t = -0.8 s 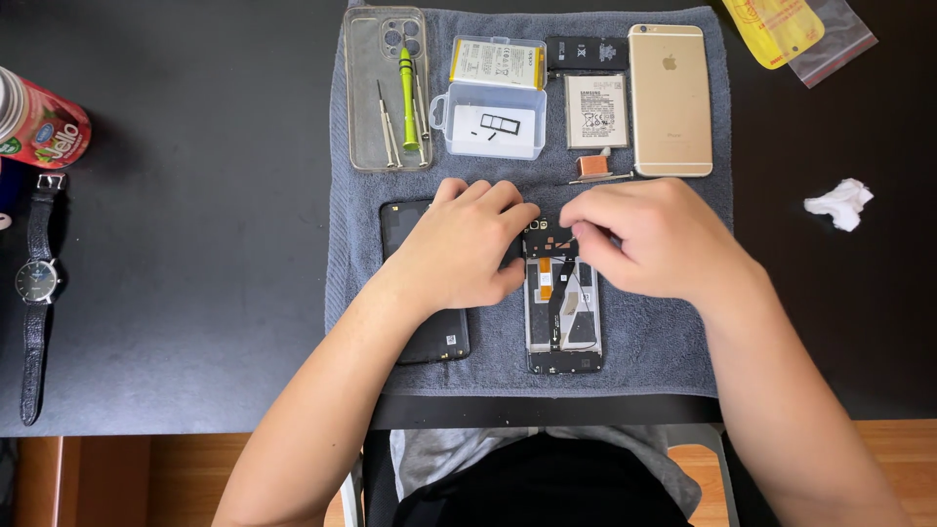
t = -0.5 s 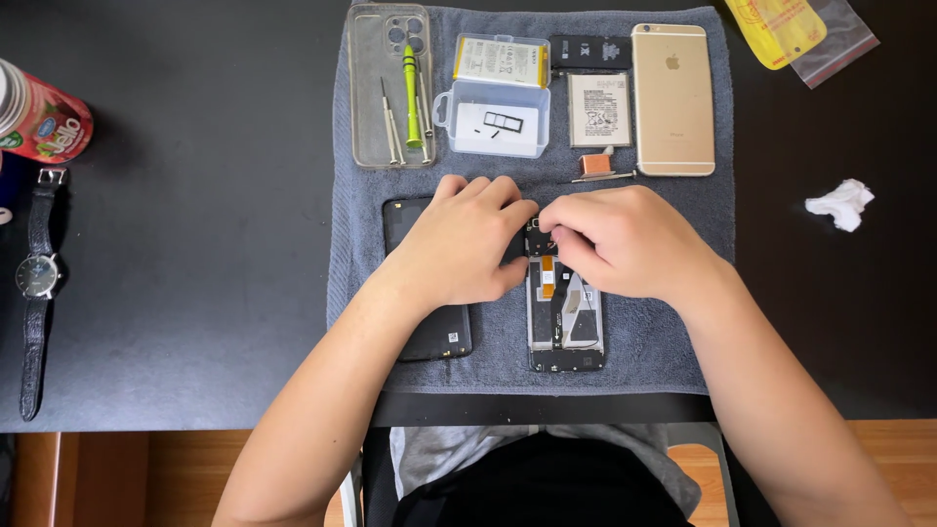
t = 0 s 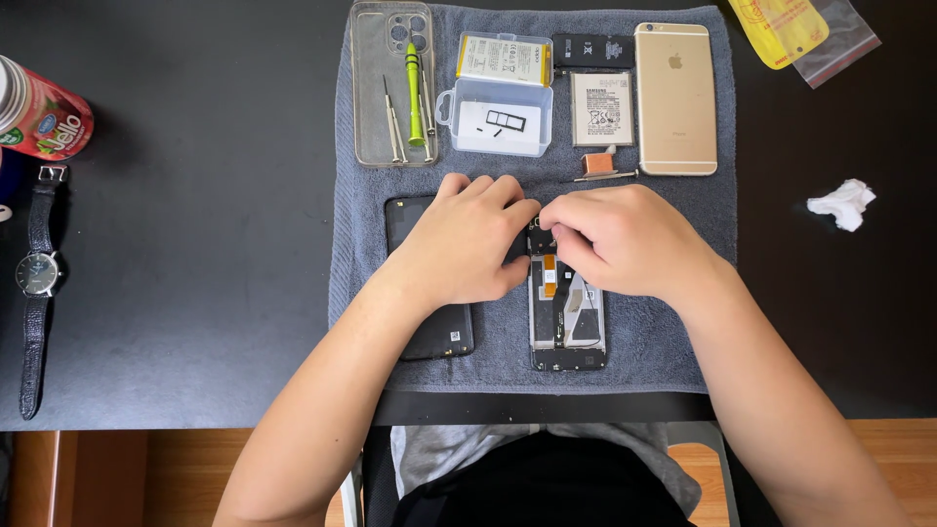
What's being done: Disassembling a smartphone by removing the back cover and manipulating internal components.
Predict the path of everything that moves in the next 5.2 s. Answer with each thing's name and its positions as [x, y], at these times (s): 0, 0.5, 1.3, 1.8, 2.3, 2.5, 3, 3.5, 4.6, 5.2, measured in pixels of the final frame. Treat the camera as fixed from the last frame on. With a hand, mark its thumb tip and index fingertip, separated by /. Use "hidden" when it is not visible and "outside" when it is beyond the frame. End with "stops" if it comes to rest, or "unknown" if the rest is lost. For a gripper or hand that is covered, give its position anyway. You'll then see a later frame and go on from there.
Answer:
small silver precision screwdriver: [606, 176] [606, 176] [606, 176] [606, 176] [606, 176] [606, 176] [606, 176] [606, 176] [606, 176] [587, 179]
right hand: [556, 220]/[577, 242] [550, 221]/[548, 237] [551, 219]/[556, 236] [544, 223]/[559, 240] [549, 218]/[556, 238] [553, 225]/[558, 242] [554, 226]/[551, 238] [552, 227]/[558, 243] [550, 225]/[557, 238] [599, 169]/[583, 172]

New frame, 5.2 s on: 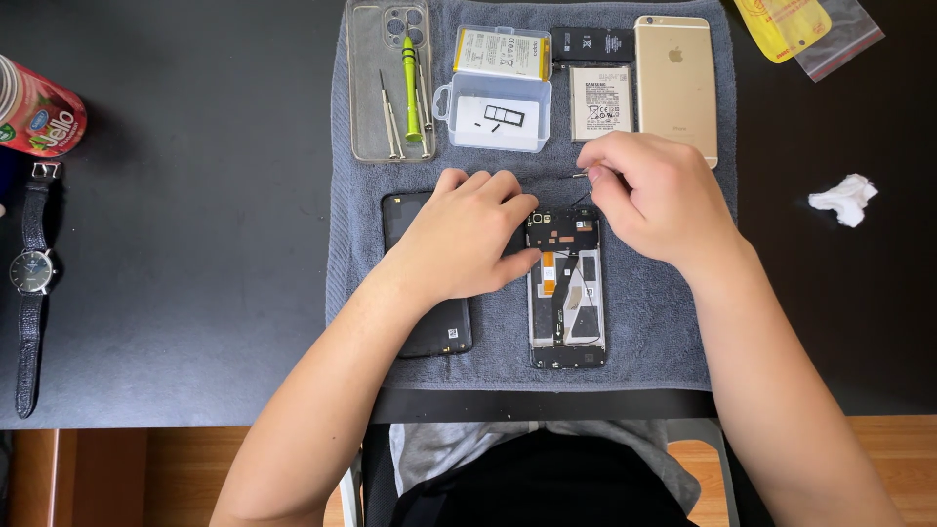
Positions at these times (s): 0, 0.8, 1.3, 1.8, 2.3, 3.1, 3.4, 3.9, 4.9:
small silver precision screwdriver: [586, 174] [550, 198] [539, 196] [532, 192] [532, 193] [531, 198] [535, 196] [537, 193] [544, 195]
left hand: [528, 257]/[526, 213] [534, 253]/[520, 217] [532, 260]/[516, 214] [532, 263]/[505, 229] stops
right hand: [598, 164]/[582, 167] [559, 169]/[542, 167] [547, 169]/[545, 177] [540, 171]/[536, 178] [537, 172]/[533, 176] [540, 174]/[535, 174] [543, 181]/[530, 176] [545, 179]/[531, 172] [547, 186]/[522, 169]

